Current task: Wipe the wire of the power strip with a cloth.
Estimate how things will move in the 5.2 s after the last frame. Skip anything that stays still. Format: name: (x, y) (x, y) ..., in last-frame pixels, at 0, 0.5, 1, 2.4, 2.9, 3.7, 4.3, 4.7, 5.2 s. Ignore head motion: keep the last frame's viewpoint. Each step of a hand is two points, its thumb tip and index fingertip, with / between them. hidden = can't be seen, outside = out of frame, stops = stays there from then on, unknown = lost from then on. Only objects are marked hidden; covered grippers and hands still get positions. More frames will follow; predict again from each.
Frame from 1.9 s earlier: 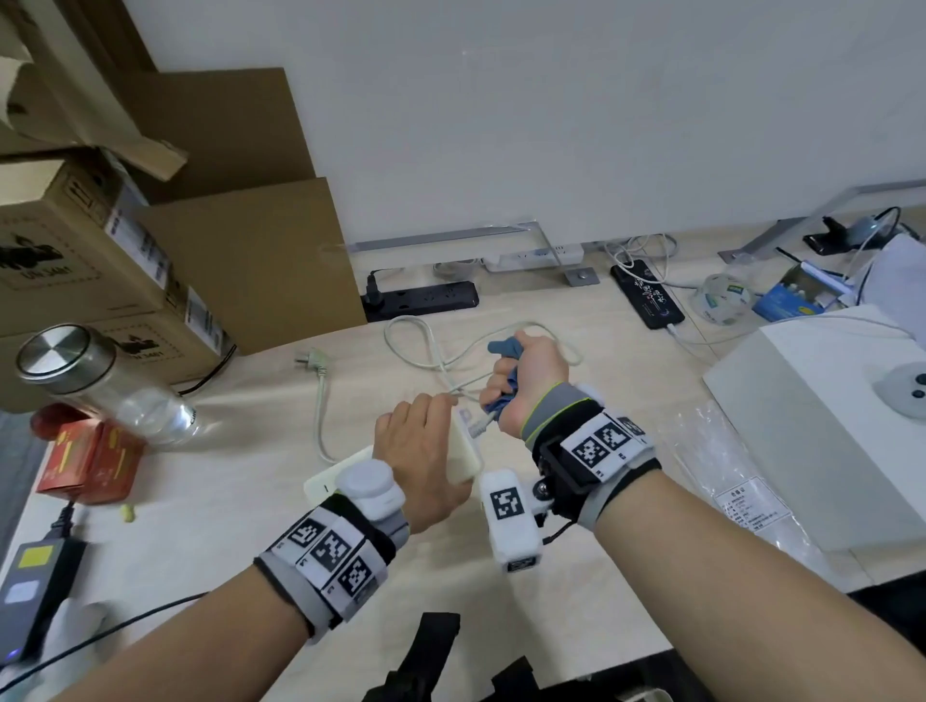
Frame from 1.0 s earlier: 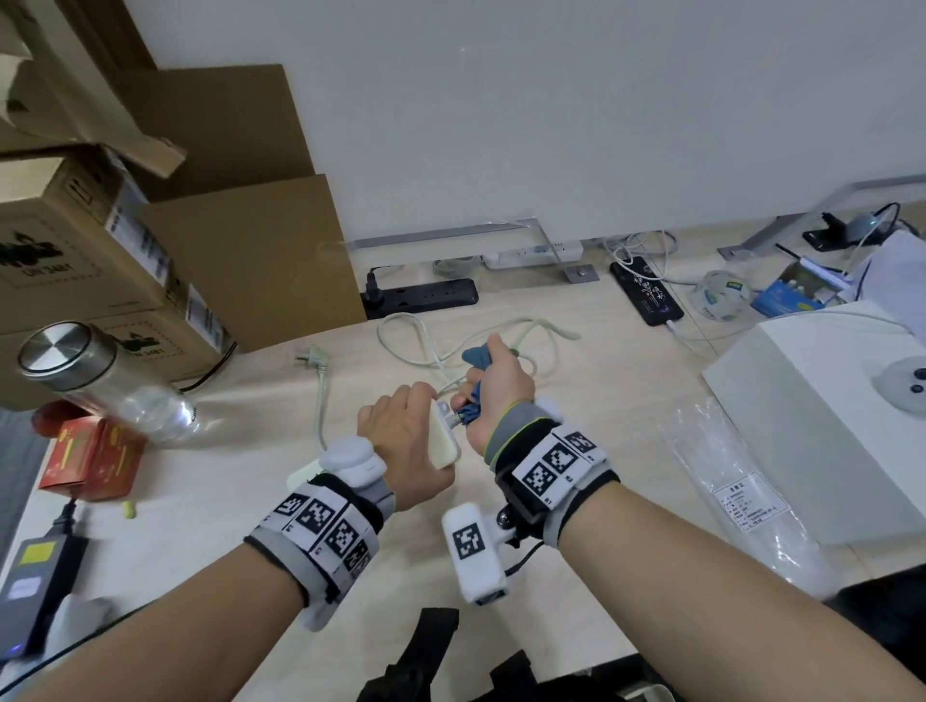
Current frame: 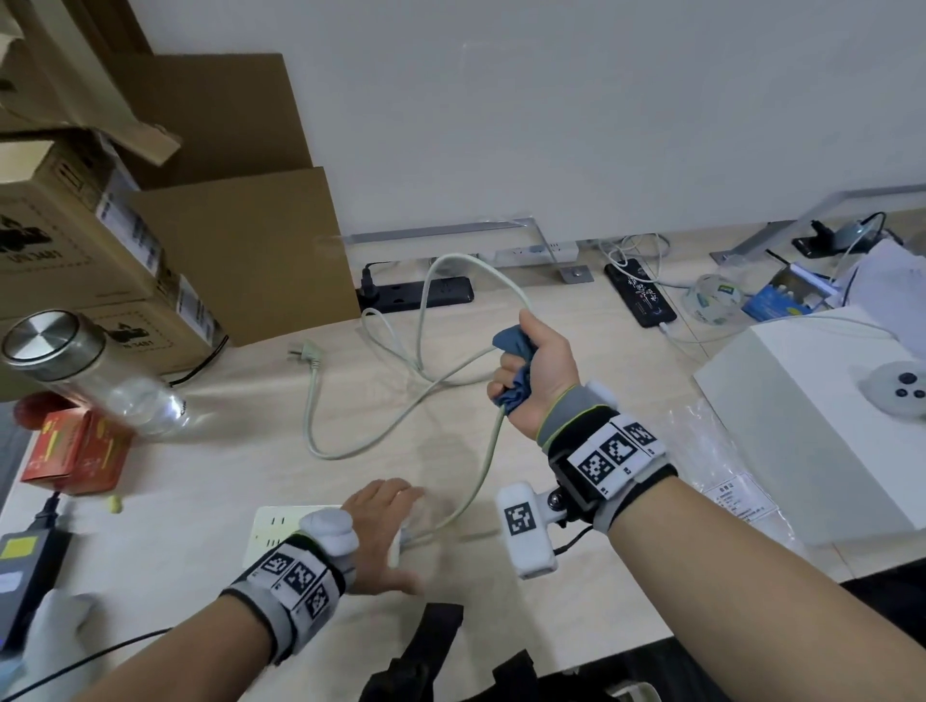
blue cloth: (515, 362) (487, 372) (498, 379) (484, 324) (562, 264) (481, 295) (566, 301) (516, 325) (516, 293)
white power strip: (315, 538) (292, 545) stops
pale power cord with plug: (437, 379) (428, 380) (427, 387) (462, 365) (446, 329) (443, 323) (452, 328) (486, 374) (482, 322)
left hand: (432, 589)/(427, 489) (475, 444)/(491, 469) (460, 470)/(447, 503) (454, 360)/(454, 402) (354, 361)/(364, 399) (423, 316)/(373, 358) (349, 314)/(303, 342) (463, 383)/(462, 368) (468, 315)/(440, 361)
right hand: (519, 312)/(511, 345) (494, 333)/(482, 372) (507, 329)/(491, 362) (503, 296)/(485, 305) (578, 254)/(569, 246) (503, 287)/(489, 283) (591, 282)/(589, 286) (522, 292)/(510, 300) (529, 279)/(520, 279)

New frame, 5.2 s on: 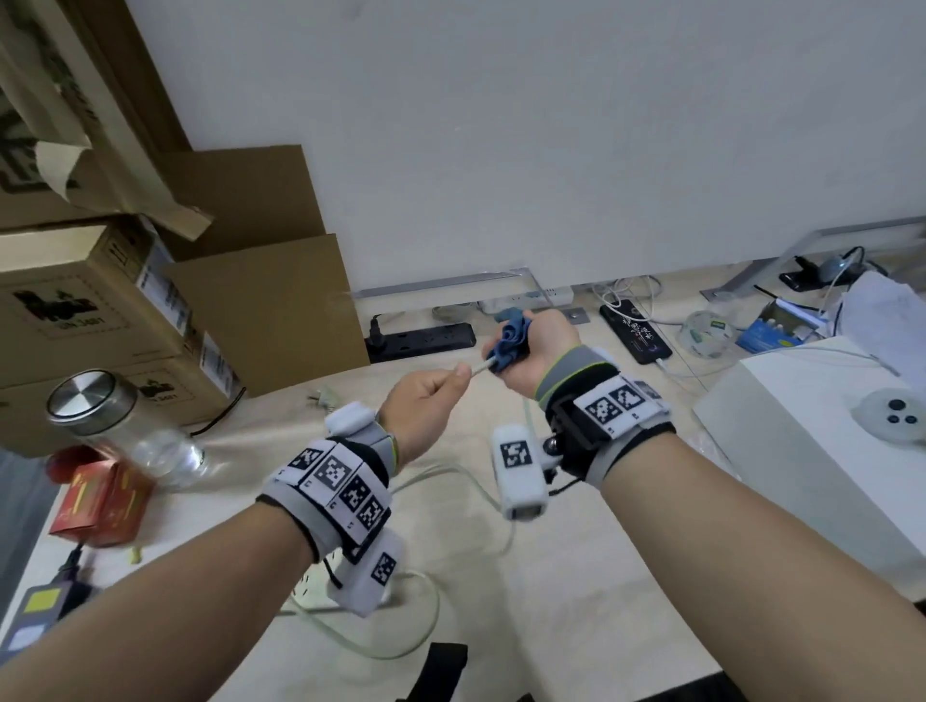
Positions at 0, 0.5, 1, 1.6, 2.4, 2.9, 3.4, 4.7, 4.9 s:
blue cloth: (509, 340) (594, 303) (505, 309) (493, 344) (482, 326) (512, 350) (513, 360) (481, 359) (468, 371)
pale power cord with plug: (479, 368) (434, 341) (472, 355) (440, 379) (470, 358) (466, 382) (441, 425) (456, 397) (455, 403)
left hand: (465, 362)/(441, 405) (293, 366)/(281, 414) (462, 345)/(473, 348) (428, 383)/(376, 406) (469, 339)/(459, 390) (442, 388)/(401, 417) (399, 461)/(405, 454) (445, 401)/(454, 427) (459, 400)/(442, 435)
right hand: (520, 326)/(512, 327) (607, 304)/(610, 294) (532, 275)/(506, 297) (510, 315)/(501, 325) (499, 297)/(478, 319) (534, 318)/(519, 329) (535, 326)/(522, 343) (497, 336)/(471, 348) (481, 350)/(464, 363)

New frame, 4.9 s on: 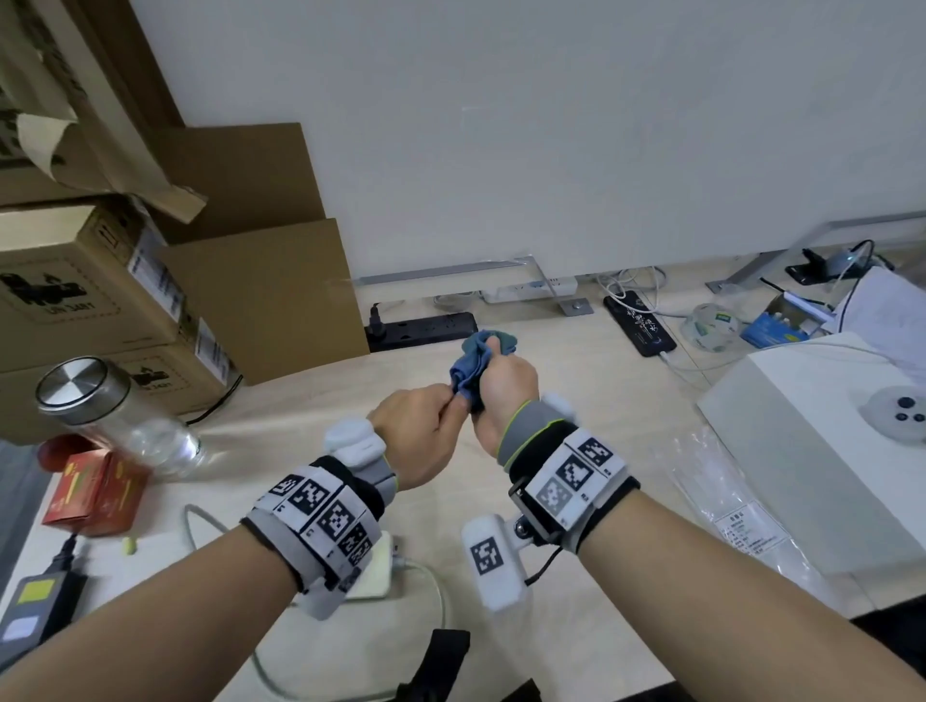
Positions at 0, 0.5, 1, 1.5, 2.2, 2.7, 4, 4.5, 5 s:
blue cloth: (473, 363) (526, 354) (484, 370) (469, 385) (536, 345) (535, 337) (511, 359) (487, 374) (500, 369)
pale power cord with plug: (460, 397) (450, 427) (464, 394) (452, 419) (483, 396) (454, 380) (490, 374) (477, 392) (479, 399)
left hand: (465, 393)/(447, 430) (400, 457)/(347, 472) (466, 383)/(471, 428) (442, 374)/(472, 412) (466, 415)/(465, 426) (446, 386)/(469, 405) (486, 382)/(490, 421) (483, 391)/(462, 424) (470, 395)/(453, 432)
right hand: (487, 343)/(470, 355) (553, 327)/(523, 342) (501, 341)/(480, 356) (476, 375)/(458, 382) (539, 330)/(517, 333) (555, 323)/(528, 332) (524, 323)/(483, 340) (490, 340)/(497, 393) (516, 363)/(492, 341)

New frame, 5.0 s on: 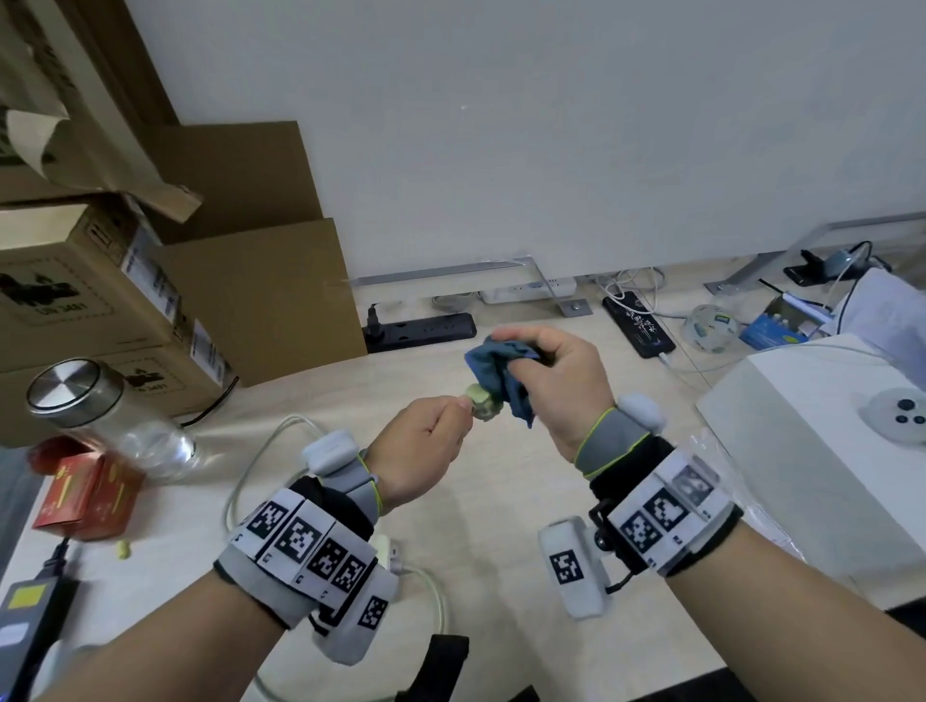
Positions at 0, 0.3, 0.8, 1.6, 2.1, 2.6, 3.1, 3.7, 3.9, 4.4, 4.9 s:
blue cloth: (501, 371) (470, 389) (495, 354) (476, 366) (474, 360) (492, 353) (478, 354) (482, 358) (491, 347) (479, 355) (488, 363)
pale power cord with plug: (479, 401) (443, 390) (449, 380) (463, 379) (464, 375) (485, 376) (477, 374) (470, 378) (476, 370) (465, 375) (471, 371)
left hand: (470, 397)/(453, 435) (440, 386)/(438, 415) (434, 383)/(427, 409) (478, 389)/(486, 421) (473, 375)/(465, 405) (489, 402)/(465, 412) (494, 403)/(469, 413) (468, 373)/(463, 414) (471, 372)/(461, 418) (457, 372)/(448, 402) (460, 372)/(444, 391)
right hand: (516, 365)/(492, 343) (503, 372)/(474, 354) (535, 327)/(544, 326) (482, 350)/(468, 363) (484, 343)/(464, 350) (500, 345)/(467, 357) (500, 365)/(486, 378) (487, 365)/(467, 349) (502, 348)/(474, 350) (487, 349)/(465, 337) (491, 352)/(471, 354)

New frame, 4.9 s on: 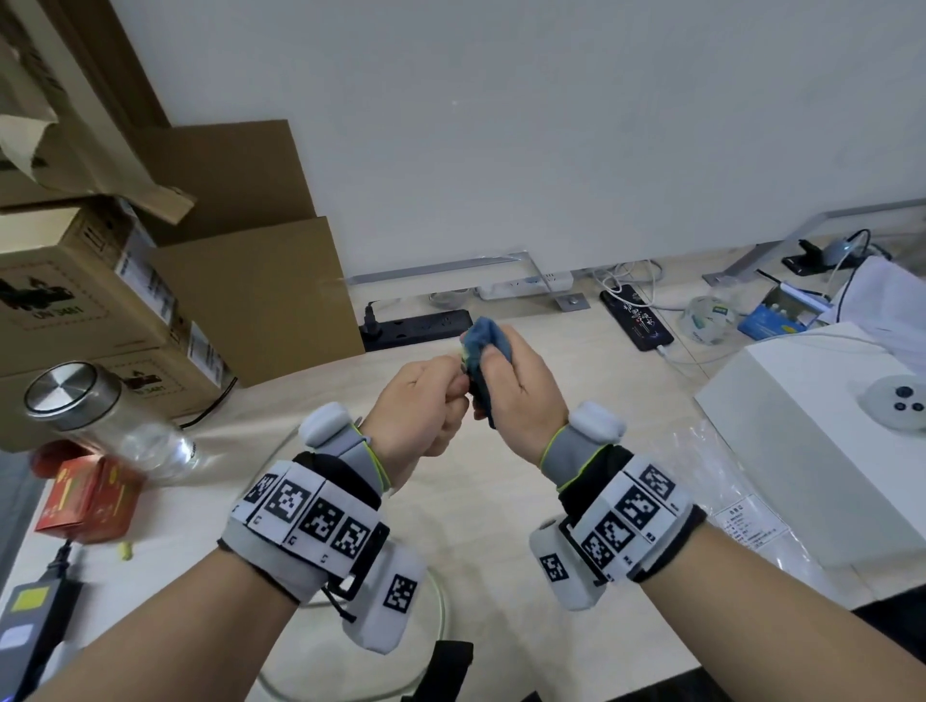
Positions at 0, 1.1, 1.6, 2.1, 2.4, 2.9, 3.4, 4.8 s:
blue cloth: (482, 358) (479, 359) (476, 348) (471, 357) (485, 339) (531, 325) (484, 373) (483, 345)
left hand: (453, 367)/(437, 386) (477, 371)/(466, 410) (474, 371)/(464, 408) (470, 381)/(468, 417) (484, 383)/(468, 415) (474, 383)/(494, 399) (469, 361)/(472, 416) (481, 372)/(471, 406)
right hand: (484, 347)/(464, 349) (486, 348)/(462, 341) (483, 346)/(462, 338) (476, 349)/(451, 332) (498, 328)/(474, 348) (553, 297)/(526, 306) (479, 358)/(455, 334) (495, 339)/(475, 350)

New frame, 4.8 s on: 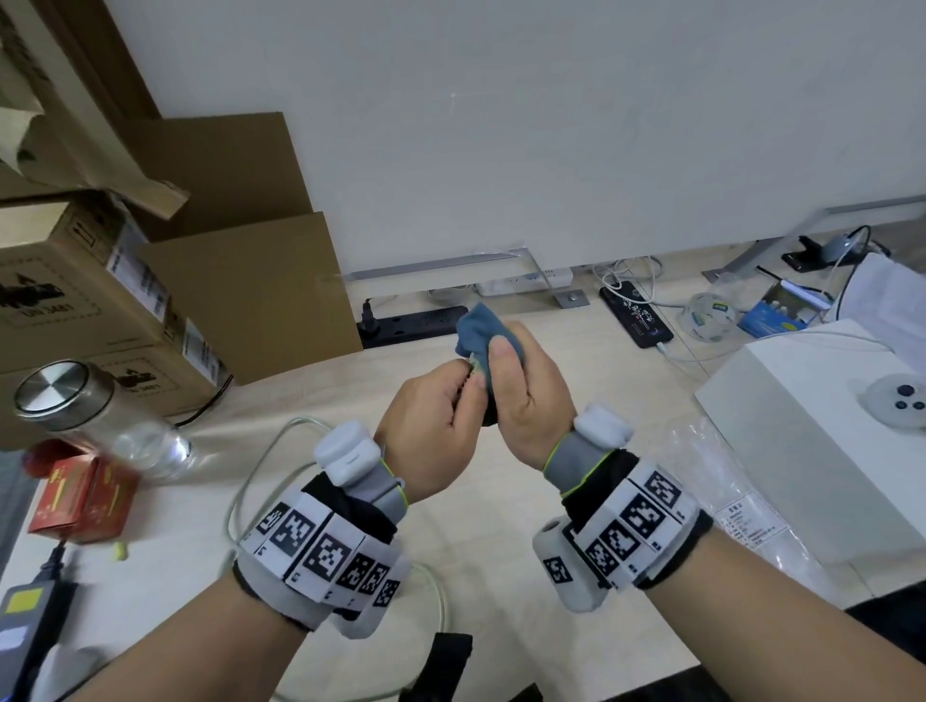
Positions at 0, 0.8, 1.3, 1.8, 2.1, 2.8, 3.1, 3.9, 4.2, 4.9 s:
blue cloth: (483, 344) (498, 343) (519, 395) (471, 482) (388, 512) (223, 617) (221, 617) (167, 668) (165, 676) (126, 567)
pale power cord with plug: (475, 369) (485, 369) (500, 477) (307, 467) stops
left hand: (481, 372)/(471, 406) (480, 371)/(468, 421) (494, 484)/(484, 500) (441, 509)/(445, 509) (380, 509)/(371, 491) (208, 622)/(182, 592) (191, 619)/(181, 618) (154, 593)/(167, 599) (175, 587)/(213, 585) (130, 583)/(117, 587)
right hand: (496, 338)/(475, 349) (510, 326)/(477, 359) (525, 383)/(521, 414) (471, 466)/(462, 468) (379, 508)/(373, 488) (255, 599)/(257, 579) (210, 595)/(209, 592) (183, 618)/(169, 606) (160, 619)/(147, 623) (312, 512)/(308, 506)

